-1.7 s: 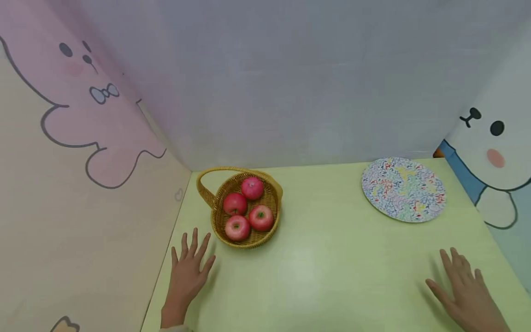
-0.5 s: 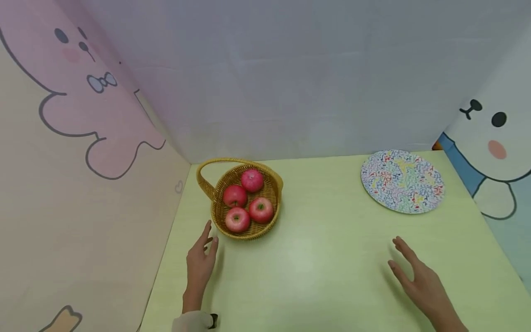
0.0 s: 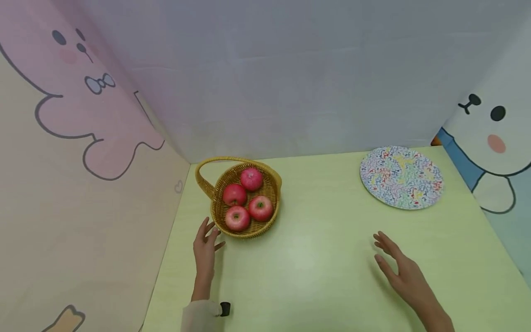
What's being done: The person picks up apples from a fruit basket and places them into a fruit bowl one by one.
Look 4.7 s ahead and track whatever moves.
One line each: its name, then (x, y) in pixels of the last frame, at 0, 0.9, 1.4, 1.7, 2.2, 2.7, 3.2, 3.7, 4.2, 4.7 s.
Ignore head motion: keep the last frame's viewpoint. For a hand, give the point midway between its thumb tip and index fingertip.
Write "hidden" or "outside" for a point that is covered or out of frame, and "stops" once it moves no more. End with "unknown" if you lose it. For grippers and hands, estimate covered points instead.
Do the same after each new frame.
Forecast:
right hand: (376, 244) (351, 234) (335, 231) (322, 227) (297, 223) (276, 219) (257, 217) (245, 219) (241, 220) (241, 219)

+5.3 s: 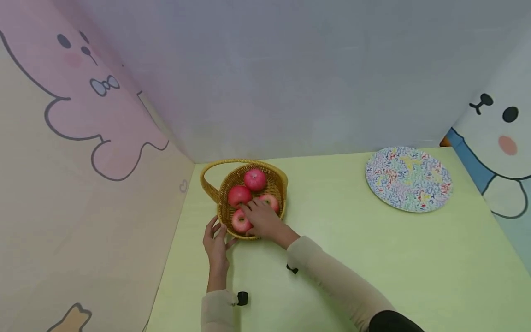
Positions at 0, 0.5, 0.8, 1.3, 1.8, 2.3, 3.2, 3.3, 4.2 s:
red apple: (242, 220) (241, 217) (244, 212) (260, 207) (280, 210) (307, 200) (356, 179) (361, 176) (402, 164)
right hand: (241, 219) (240, 218) (243, 213) (259, 207) (280, 210) (308, 201) (357, 180) (363, 177) (404, 162)

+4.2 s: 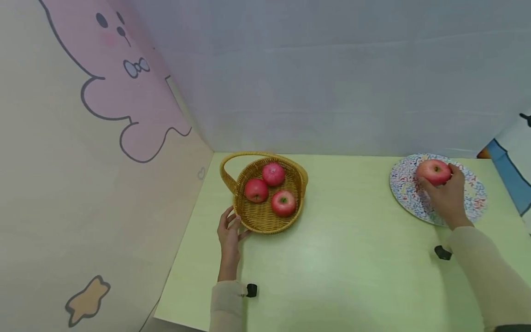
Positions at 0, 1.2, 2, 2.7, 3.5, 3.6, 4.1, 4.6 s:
red apple: (433, 172) (447, 172) stops
right hand: (435, 170) (456, 173) (452, 177) (419, 188) (383, 210) (379, 212) (348, 216) (317, 215)

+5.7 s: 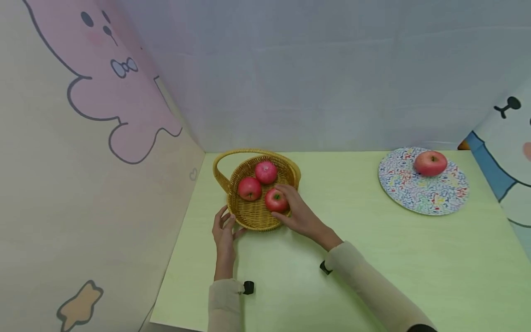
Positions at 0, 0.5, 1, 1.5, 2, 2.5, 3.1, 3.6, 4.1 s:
red apple: (277, 200) (277, 200) (275, 200) (275, 201) (272, 200) (275, 200) (308, 197) (345, 194) (382, 193)
right hand: (271, 202) (270, 198) (269, 199) (270, 200) (267, 200) (270, 200) (305, 197) (344, 191) (381, 191)

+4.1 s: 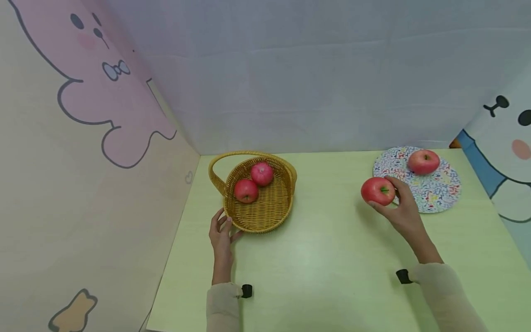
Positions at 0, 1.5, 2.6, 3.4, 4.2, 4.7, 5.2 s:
red apple: (377, 192) (394, 167) stops
right hand: (377, 189) (393, 163) (397, 164) (388, 182) (350, 192) (322, 198) (297, 205)

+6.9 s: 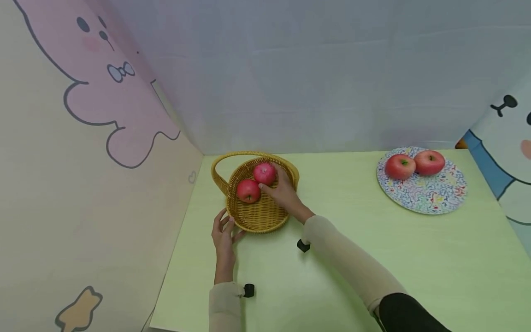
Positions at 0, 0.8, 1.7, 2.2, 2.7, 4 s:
pinkish-red apple: (265, 173) (264, 173) (263, 173) (263, 171) (262, 172) (280, 199)
right hand: (264, 173) (263, 170) (262, 171) (262, 169) (260, 170) (279, 198)

